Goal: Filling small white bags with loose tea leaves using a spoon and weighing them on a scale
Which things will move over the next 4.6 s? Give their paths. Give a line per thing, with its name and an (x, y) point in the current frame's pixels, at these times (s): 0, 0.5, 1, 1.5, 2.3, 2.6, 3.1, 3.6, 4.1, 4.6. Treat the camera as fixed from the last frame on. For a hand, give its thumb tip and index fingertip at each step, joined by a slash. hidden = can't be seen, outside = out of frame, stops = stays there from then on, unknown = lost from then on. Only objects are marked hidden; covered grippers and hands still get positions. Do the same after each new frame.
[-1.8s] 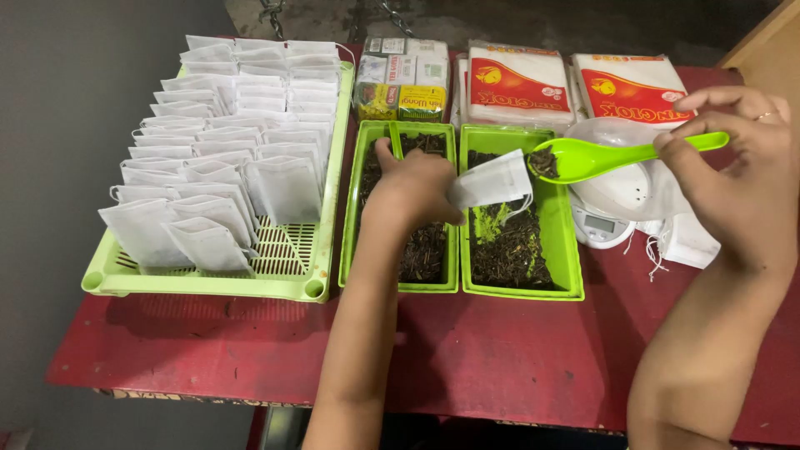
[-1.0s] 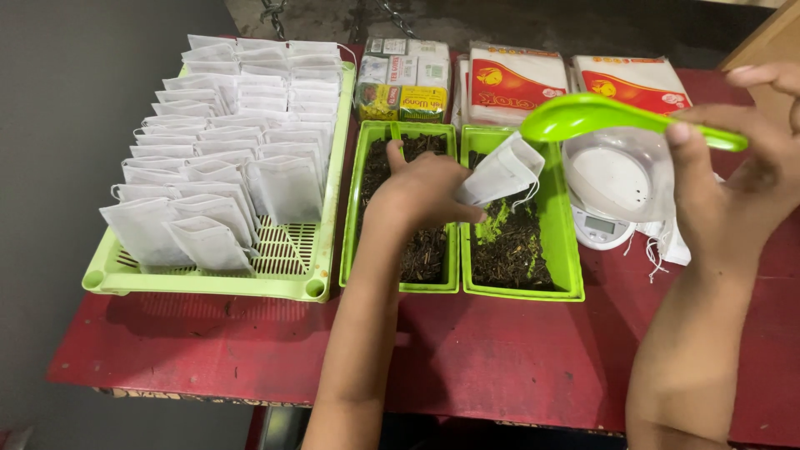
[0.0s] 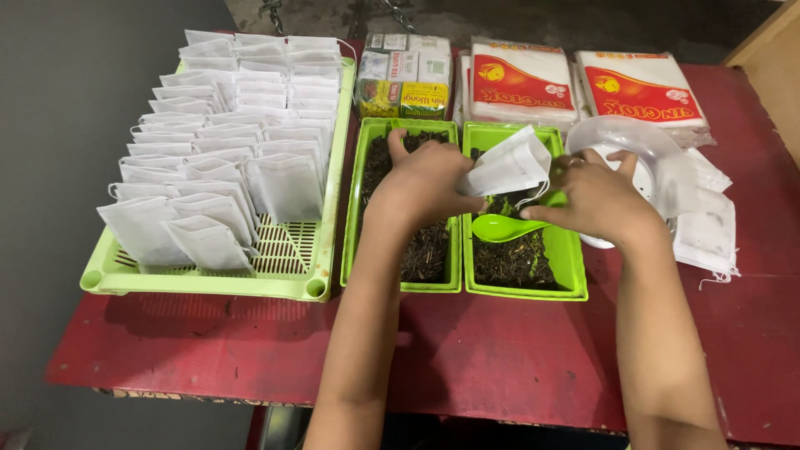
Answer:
white drawstring tea bag: (508, 166) (527, 150) (537, 165) (539, 128) (552, 135) (555, 137) (547, 146) (524, 151) (523, 140) (591, 127)
left hand: (482, 205)/(466, 183) (514, 210)/(485, 168) (514, 174)/(517, 171) (530, 184)/(520, 154) (522, 192)/(496, 183) (526, 193)/(509, 174) (520, 160)/(506, 157) (489, 155)/(486, 147) (493, 145)/(483, 146) (555, 125)/(546, 133)
right hand: (526, 212)/(550, 204) (541, 155)/(548, 157) (559, 160)/(560, 146) (537, 174)/(535, 163) (556, 167)/(544, 163) (541, 167)/(541, 149) (543, 156)/(538, 146) (545, 158)/(556, 161) (553, 150)/(561, 148) (621, 130)/(627, 131)

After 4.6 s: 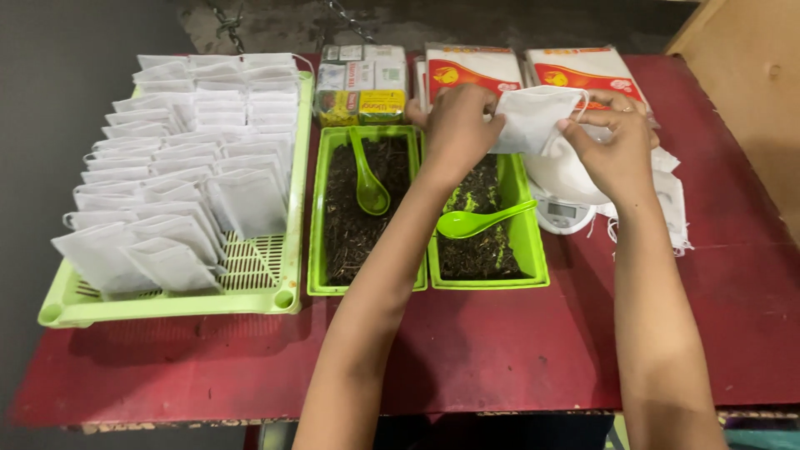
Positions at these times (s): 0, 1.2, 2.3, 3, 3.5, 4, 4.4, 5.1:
white drawstring tea bag: (532, 120) (599, 126) (597, 118) (599, 119) (601, 127) (606, 108) (545, 106) (304, 132)
left hand: (498, 121)/(490, 129) (574, 115)/(572, 116) (554, 108)/(548, 98) (576, 113)/(573, 104) (575, 117)/(570, 113) (572, 100)/(569, 99) (509, 96)/(512, 96) (262, 127)/(268, 131)
right hand: (560, 121)/(566, 121) (627, 139)/(629, 134) (651, 137)/(649, 128) (629, 135)/(628, 121) (620, 131)/(630, 135) (634, 113)/(640, 124) (568, 113)/(576, 117) (335, 125)/(345, 116)

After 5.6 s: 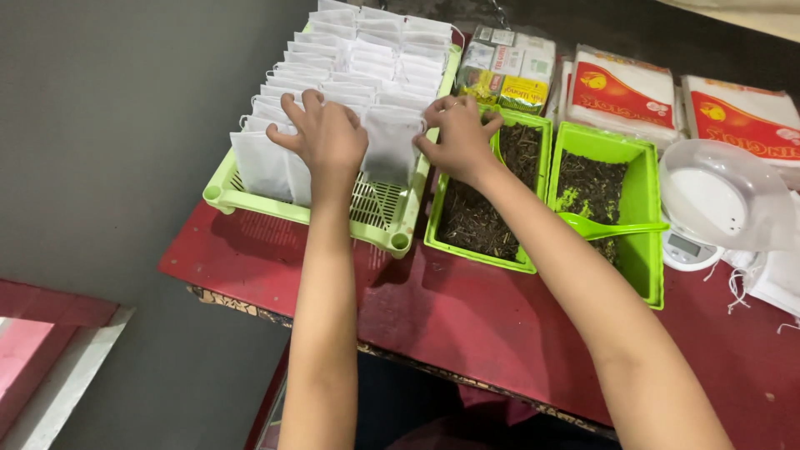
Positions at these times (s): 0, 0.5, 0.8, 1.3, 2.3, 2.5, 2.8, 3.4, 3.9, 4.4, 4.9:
white drawstring tea bag: (391, 144) (388, 162) stops
white drawstring tea bag: hidden hidden hidden hidden hidden hidden hidden outside outside (749, 135) (621, 105)
left hand: (349, 128)/(355, 128) (355, 136)/(354, 132) (361, 128)/(364, 120) (461, 111)/(462, 93) (790, 199)/outside outside outside (795, 252)/outside outside (731, 136)/(720, 144) (584, 113)/(573, 116)
right hand: (419, 140)/(424, 136) (417, 156)/(419, 154) (426, 149)/(427, 148) (506, 130)/(501, 130) outside outside outside outside outside (765, 163)/(796, 125) (656, 131)/(666, 143)

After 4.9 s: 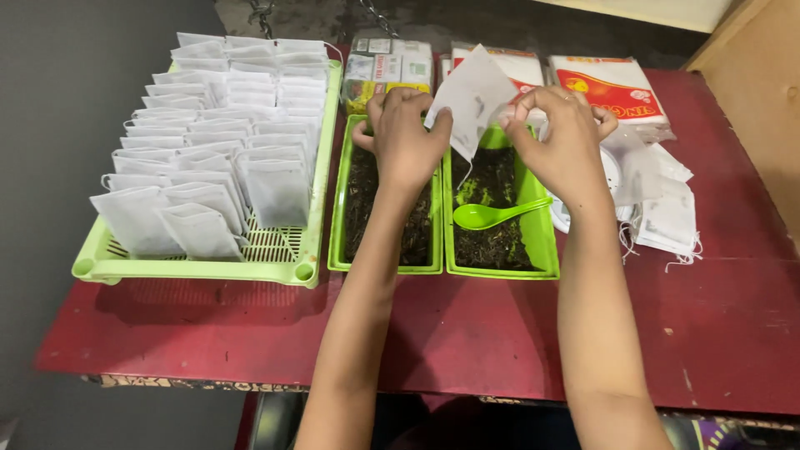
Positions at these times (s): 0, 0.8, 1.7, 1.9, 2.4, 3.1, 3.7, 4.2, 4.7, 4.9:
white drawstring tea bag: (472, 100) (469, 146) (487, 152) (491, 153) (477, 158) (477, 158) (481, 152) (478, 169) (480, 183) (481, 183)
left hand: (444, 112)/(440, 116) (446, 114)/(432, 127) (469, 151)/(472, 107) (480, 149)/(468, 126) (461, 135)/(460, 139) (463, 141)/(456, 144) (470, 145)/(464, 148) (463, 167)/(467, 161) (460, 165)/(454, 157) (472, 168)/(472, 153)
right hand: (506, 119)/(516, 129) (488, 148)/(489, 144) (482, 136)/(502, 138) (480, 139)/(503, 144) (527, 98)/(508, 111) (502, 132)/(502, 130) (480, 162)/(480, 118) (481, 171)/(476, 131) (485, 166)/(490, 160) (483, 165)/(489, 159)

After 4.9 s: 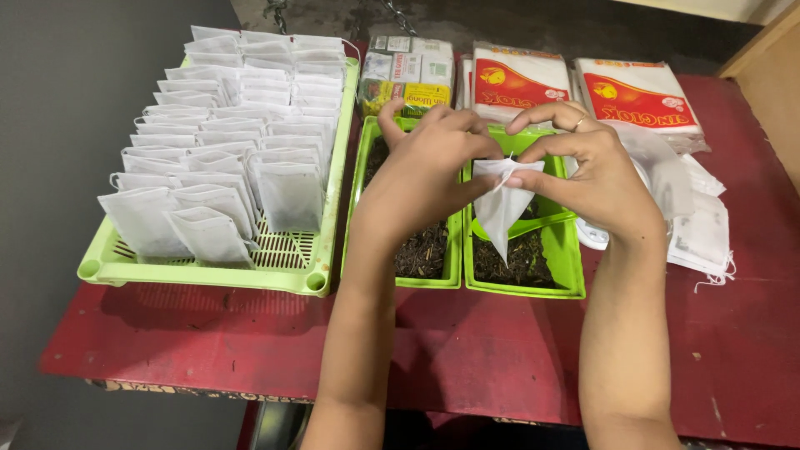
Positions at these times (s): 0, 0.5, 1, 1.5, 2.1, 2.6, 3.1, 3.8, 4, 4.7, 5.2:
white drawstring tea bag: (504, 200) (503, 172) (514, 151) (520, 151) (507, 164) (512, 170) (508, 184) (516, 167) (521, 165) (515, 158) (513, 162)
left hand: (495, 183)/(496, 167) (491, 141)/(489, 142) (537, 179)/(508, 88) (509, 182)/(497, 153) (482, 161)/(470, 156) (488, 164)/(476, 160) (513, 161)/(504, 152) (548, 193)/(519, 137) (522, 202)/(507, 161) (475, 191)/(466, 187) (483, 204)/(461, 192)
right hand: (507, 181)/(514, 174) (506, 188)/(508, 163) (530, 161)/(552, 174) (532, 166)/(527, 158) (527, 164)/(524, 161) (526, 173)/(521, 146) (526, 159)/(522, 155) (539, 148)/(536, 142) stops

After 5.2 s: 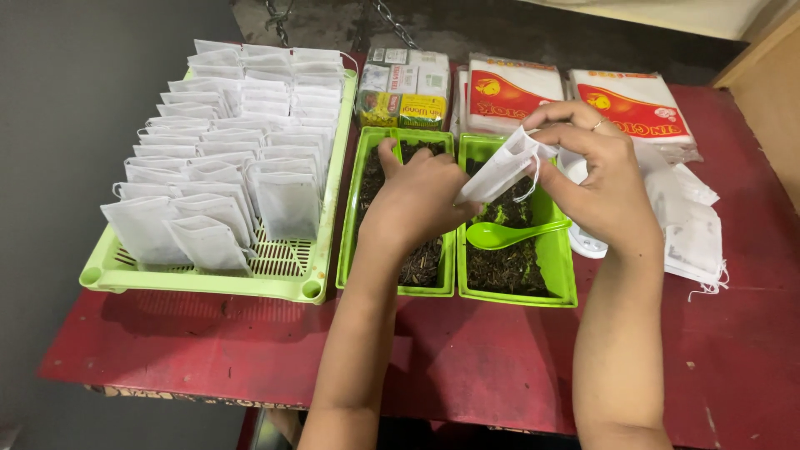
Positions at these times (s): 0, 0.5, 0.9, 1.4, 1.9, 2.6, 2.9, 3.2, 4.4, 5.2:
green plastic spoon: (515, 234) (515, 234) (515, 234) (517, 233) (517, 235) (541, 188) (546, 147) (532, 146) (520, 237) (511, 235)
white drawstring tea bag: (504, 169) (500, 173) (504, 169) (482, 155) (481, 159) (490, 166) (491, 168) (493, 169) (500, 180) (484, 186)
left hand: (476, 210)/(455, 198) (513, 204)/(496, 169) (475, 186)/(481, 181) (473, 179)/(468, 158) (469, 186)/(463, 158) (475, 192)/(468, 176) (474, 192)/(469, 176) (476, 195)/(467, 176) (487, 200)/(473, 191) (475, 217)/(456, 201)
right hand: (525, 156)/(524, 147) (523, 164)/(519, 161) (528, 168)/(522, 153) (528, 217)/(540, 206) (538, 236)/(546, 228) (555, 174)/(557, 174) (552, 148)/(556, 141) (550, 153)/(545, 147) (530, 227)/(526, 224) (516, 230)/(514, 227)

